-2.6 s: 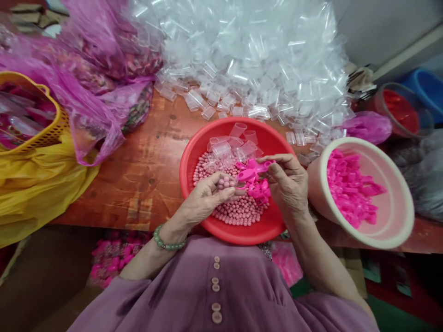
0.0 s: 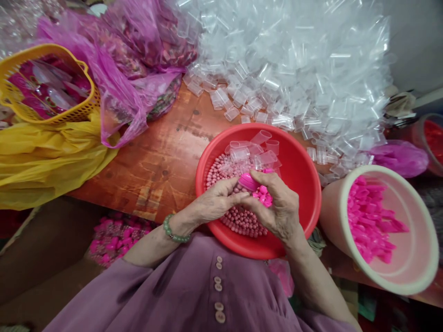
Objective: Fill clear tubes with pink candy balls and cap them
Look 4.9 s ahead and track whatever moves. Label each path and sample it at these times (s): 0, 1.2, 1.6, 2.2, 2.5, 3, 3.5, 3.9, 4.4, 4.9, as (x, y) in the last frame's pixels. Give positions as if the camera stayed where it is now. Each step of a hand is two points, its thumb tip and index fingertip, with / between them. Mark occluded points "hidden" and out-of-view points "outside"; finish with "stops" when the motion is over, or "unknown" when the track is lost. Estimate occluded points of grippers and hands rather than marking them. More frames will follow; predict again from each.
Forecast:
clear plastic tube: (240, 190) (229, 213) (131, 225) hidden hidden hidden hidden hidden hidden hidden
pink plastic cap: (248, 182) (231, 199) (136, 218) hidden hidden hidden hidden hidden hidden hidden
clear plastic tube: hidden hidden hidden (245, 168) (235, 182) (231, 205) (246, 212) (246, 199) (242, 187) (243, 189)
pink plastic cap: hidden hidden hidden hidden hidden hidden hidden hidden (269, 177) (281, 180)
left hand: (258, 195)/(257, 193) (231, 184)/(247, 195) (136, 219)/(141, 222) (183, 200)/(185, 192) (225, 194)/(232, 192) (231, 200)/(232, 195) (245, 211)/(246, 205) (251, 207)/(254, 202) (253, 200)/(250, 190) (257, 199)/(250, 191)
right hand: (241, 196)/(247, 174) (223, 217)/(226, 189) (247, 187)/(244, 186) (240, 178)/(243, 166) (224, 183)/(231, 179) (229, 212)/(233, 216) (232, 196)/(239, 211) (255, 189)/(252, 187) (269, 179)/(269, 172) (287, 177)/(285, 164)

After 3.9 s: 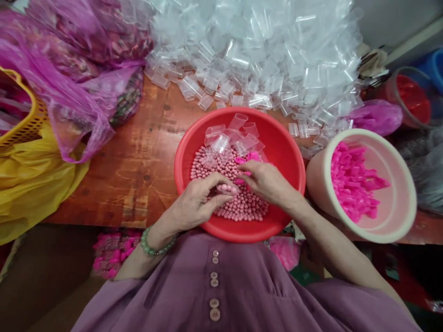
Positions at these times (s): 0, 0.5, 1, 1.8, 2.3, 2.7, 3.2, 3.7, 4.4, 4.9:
clear plastic tube: (226, 188) (219, 177) (220, 179) (221, 178) (218, 174) (228, 187) (226, 185) (223, 189) (223, 185) (223, 185)
pink plastic cap: hidden (253, 161) (259, 162) (245, 182) (238, 181) (237, 166) (244, 167) (233, 168) stops
left hand: (232, 196)/(235, 190) (231, 188)/(228, 178) (234, 186)/(228, 180) (244, 184)/(233, 180) (236, 176)/(232, 175) (240, 193)/(243, 193) (238, 194)/(242, 193) (229, 207)/(242, 187) (232, 195)/(238, 186) (229, 181)/(235, 187)
right hand: (239, 176)/(237, 175) (254, 163)/(253, 156) (263, 158)/(261, 144) (247, 189)/(237, 174) (240, 183)/(231, 176) (235, 170)/(237, 156) (241, 169)/(249, 161) (232, 167)/(233, 159) (237, 168)/(238, 159) (235, 170)/(233, 164)

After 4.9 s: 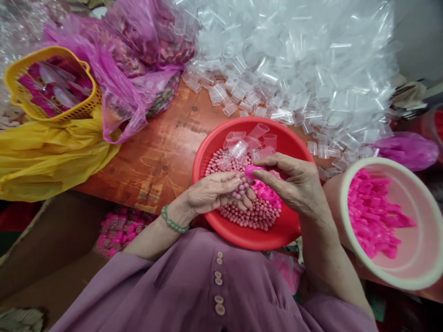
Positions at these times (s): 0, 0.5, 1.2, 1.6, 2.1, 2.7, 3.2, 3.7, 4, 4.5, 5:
clear plastic tube: (239, 185) (242, 185) (246, 186) (241, 177) (240, 179) (240, 181) (242, 184) (241, 181) stops
pink plastic cap: (253, 172) (258, 166) (269, 166) (264, 168) (259, 168) (256, 171) (257, 171) (259, 166) (258, 163) (254, 159) (246, 161)
left hand: (246, 182)/(250, 189) (247, 187)/(253, 187) (254, 190)/(259, 180) (252, 187)/(256, 178) (252, 188)/(255, 180) (249, 195)/(251, 182) (249, 192)/(255, 182) (250, 182)/(251, 176) (251, 185)/(250, 178) (252, 185)/(254, 175) (252, 185)/(252, 178)
right hand: (253, 173)/(252, 167) (257, 168)/(257, 160) (271, 167)/(275, 158) (266, 169)/(270, 161) (259, 169)/(263, 161) (258, 176)/(256, 168) (261, 176)/(260, 169) (260, 163)/(263, 157) (261, 162)/(263, 157) (256, 158)/(260, 155) (249, 161)/(252, 158)

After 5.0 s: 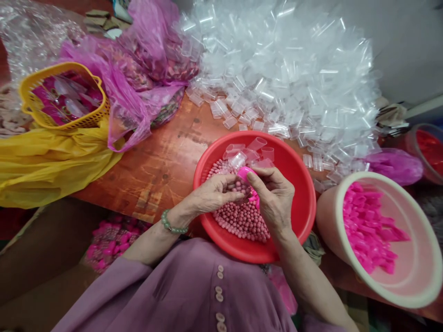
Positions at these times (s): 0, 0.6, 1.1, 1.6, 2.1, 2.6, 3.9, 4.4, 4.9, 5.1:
clear plastic tube: (239, 189) (240, 184) (239, 182) (240, 181) (237, 189) (237, 185) (236, 188) (237, 192) (234, 196) (234, 198)
pink plastic cap: (246, 173) (255, 166) (255, 180) (259, 171) (249, 173) (247, 171) (243, 172) (240, 177) (238, 180) (238, 182)
left hand: (252, 196)/(251, 189) (248, 194)/(253, 183) (250, 188)/(250, 178) (246, 187)/(249, 183) (243, 189)/(248, 193) (248, 194)/(253, 184) (239, 170)/(245, 186) (239, 166)/(255, 177) (234, 165)/(251, 184) (236, 167)/(248, 193)
right hand: (248, 174)/(251, 171) (270, 169)/(271, 162) (258, 182)/(256, 176) (255, 177)/(256, 166) (251, 180)/(249, 171) (245, 172)/(248, 165) (226, 192)/(239, 166) (223, 200)/(236, 170) (221, 205)/(232, 173) (219, 212)/(231, 175)

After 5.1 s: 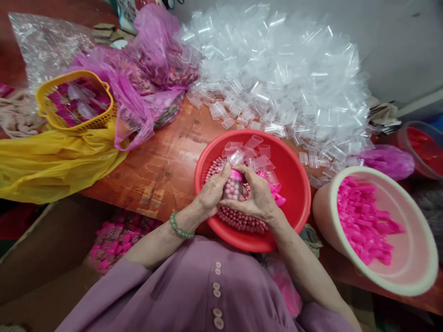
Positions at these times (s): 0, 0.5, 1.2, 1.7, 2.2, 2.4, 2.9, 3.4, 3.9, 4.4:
clear plastic tube: (233, 189) (205, 203) hidden hidden hidden hidden hidden hidden hidden hidden
pink plastic cap: (236, 174) (209, 188) hidden hidden hidden hidden hidden hidden hidden hidden
clear plastic tube: hidden hidden (232, 168) (228, 163) (221, 185) (220, 193) (227, 198) (229, 189) (233, 179) (234, 176)
left hand: (233, 159)/(245, 185) (204, 185)/(218, 193) (131, 205)/(134, 202) (207, 180)/(212, 175) (210, 176)/(219, 174) (211, 177)/(219, 174) (224, 201)/(235, 186) (236, 195)/(239, 189) (241, 189)/(241, 175) (241, 185)/(242, 178)
right hand: (219, 202)/(230, 168) (225, 216)/(227, 166) (236, 177)/(236, 175) (228, 166)/(226, 162) (224, 186)/(221, 191) (220, 196)/(220, 201) (219, 194)/(217, 192) (245, 188)/(243, 184) (244, 204)/(243, 208) (250, 175)/(247, 176)

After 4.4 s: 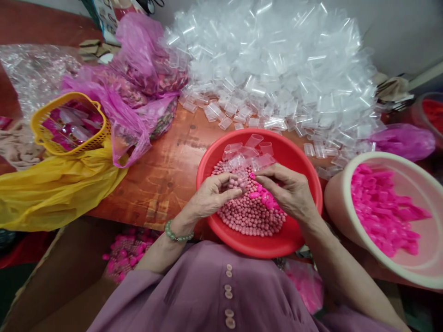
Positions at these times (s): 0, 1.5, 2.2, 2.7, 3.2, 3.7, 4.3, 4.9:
clear plastic tube: (236, 183) (232, 178) (232, 179) (229, 176) (228, 176) (230, 176) (253, 190) (246, 214)
pink plastic cap: hidden (254, 174) (273, 160) (248, 181) (242, 179) (253, 179) (267, 180) (263, 204)
left hand: (245, 192)/(245, 183) (242, 184)/(240, 179) (243, 188)/(240, 180) (242, 180)/(237, 175) (240, 179)/(238, 173) (243, 184)/(239, 177) (262, 199)/(256, 188) (268, 230)/(255, 218)
right hand: (253, 180)/(250, 181) (254, 177)/(259, 175) (271, 164)/(265, 163) (254, 178)/(245, 177) (241, 184)/(237, 172) (243, 185)/(231, 174) (271, 180)/(262, 168) (265, 207)/(262, 194)

